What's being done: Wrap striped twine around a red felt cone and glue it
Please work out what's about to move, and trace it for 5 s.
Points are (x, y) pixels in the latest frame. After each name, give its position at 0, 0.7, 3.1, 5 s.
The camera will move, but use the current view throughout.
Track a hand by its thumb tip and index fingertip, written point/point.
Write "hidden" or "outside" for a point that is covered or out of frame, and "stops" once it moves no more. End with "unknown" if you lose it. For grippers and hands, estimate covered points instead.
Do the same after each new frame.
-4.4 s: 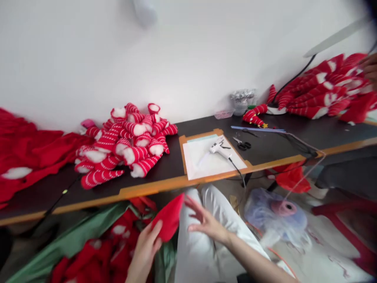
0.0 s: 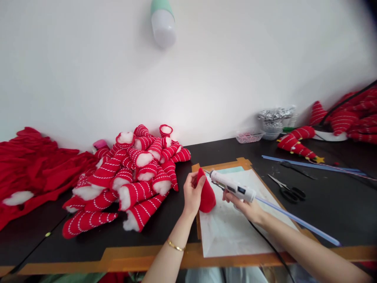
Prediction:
red felt cone: (206, 195) (207, 197) (207, 197) (204, 182)
white hot glue gun: (233, 187) (232, 188) (233, 189) (239, 171)
right hand: (225, 193)/(226, 200) (224, 194)/(227, 202) (224, 193)/(227, 200) (231, 179)/(236, 170)

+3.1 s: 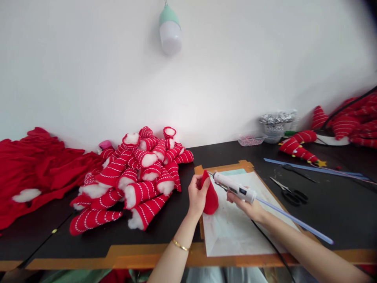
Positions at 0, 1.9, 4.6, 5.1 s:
red felt cone: (210, 197) (207, 182) (213, 189) (213, 189)
white hot glue gun: (236, 188) (242, 172) (247, 180) (247, 180)
left hand: (208, 178)/(206, 180) (212, 177)/(203, 170) outside unknown
right hand: (227, 193)/(230, 200) (233, 181)/(238, 172) unknown

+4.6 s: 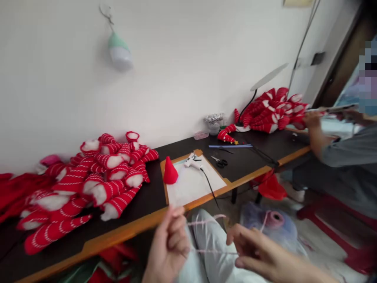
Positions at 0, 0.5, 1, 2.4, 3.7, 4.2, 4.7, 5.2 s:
white hot glue gun: (192, 162) (192, 162) (192, 162) (189, 161) hidden (179, 165) stops
red and white striped twine: (209, 251) (239, 234) (149, 282) (155, 207) (163, 199) stops
right hand: (232, 259)/(227, 248) (305, 176)/(293, 186) (206, 260)/(190, 269) (193, 168)/(191, 165) unknown

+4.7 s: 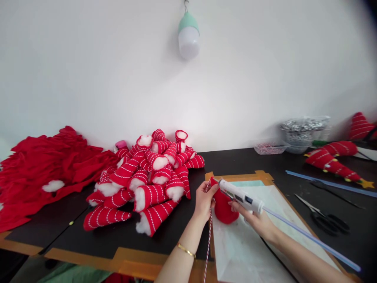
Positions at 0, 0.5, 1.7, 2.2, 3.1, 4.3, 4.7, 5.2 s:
red felt cone: (223, 206) (225, 207) (226, 212) (225, 206) (241, 211) stops
white hot glue gun: (242, 197) (242, 198) (259, 180) (251, 192) (252, 186) stops
left hand: (219, 184)/(216, 186) (219, 184)/(215, 188) (213, 181)/(220, 188) (217, 184)/(216, 183) (210, 178)/(214, 180) (219, 184)/(215, 183) (219, 183)/(215, 182) (217, 182)/(215, 183)
right hand: (233, 203)/(231, 205) (233, 203)/(229, 205) (248, 182)/(247, 189) (250, 191)/(251, 182) (229, 183)/(227, 195) (225, 190)/(228, 196) stops

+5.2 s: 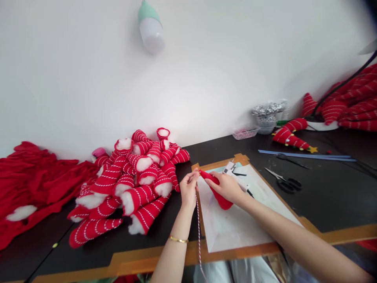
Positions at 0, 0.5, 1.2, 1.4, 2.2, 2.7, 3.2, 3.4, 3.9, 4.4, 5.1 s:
red felt cone: (220, 193) (220, 194) (220, 194) (220, 195) (222, 197) (222, 197) (221, 203) (220, 204) (215, 198) (211, 199) (202, 194)
red and white striped twine: (199, 228) (199, 229) (199, 229) (199, 229) (201, 231) (201, 227) (203, 227) (202, 235) (203, 231) (201, 235) (197, 230)
left hand: (199, 172)/(198, 173) (200, 173)/(199, 174) (199, 173)/(197, 176) (200, 173)/(198, 178) (204, 176)/(198, 175) (205, 178)/(201, 173) (207, 174)/(208, 174) (207, 176)/(206, 177) (204, 173)/(203, 173) (200, 173)/(198, 173) (192, 171)/(191, 169)
right hand: (207, 179)/(212, 184) (207, 180)/(211, 184) (206, 178)/(208, 184) (208, 176)/(208, 175) (211, 172)/(213, 176) (207, 176)/(210, 176) (209, 172)/(213, 177) (209, 175)/(214, 180) (258, 157)/(253, 158) (236, 183)/(234, 172) (216, 175)/(217, 178)

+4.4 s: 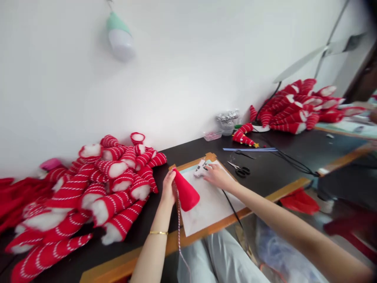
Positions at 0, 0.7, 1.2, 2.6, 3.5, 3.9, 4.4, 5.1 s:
red felt cone: (186, 192) (179, 189) (181, 190) (180, 193) (180, 192) (185, 205) (224, 275) outside
white hot glue gun: (203, 168) (194, 164) (189, 171) (189, 172) (199, 165) (202, 169) (211, 186) (211, 186)
red and white striped twine: (179, 224) (175, 221) (176, 219) (175, 220) (175, 222) (176, 235) outside outside
left hand: (176, 171)/(174, 172) (169, 171)/(168, 170) (170, 171)/(169, 170) (169, 172)/(171, 172) (169, 172)/(169, 173) (174, 178)/(174, 177) (191, 249)/(191, 236) outside
right hand: (207, 177)/(205, 168) (189, 170)/(191, 173) (184, 179)/(185, 180) (184, 179)/(185, 179) (196, 170)/(199, 170) (200, 168)/(201, 164) (215, 258)/(209, 241) outside

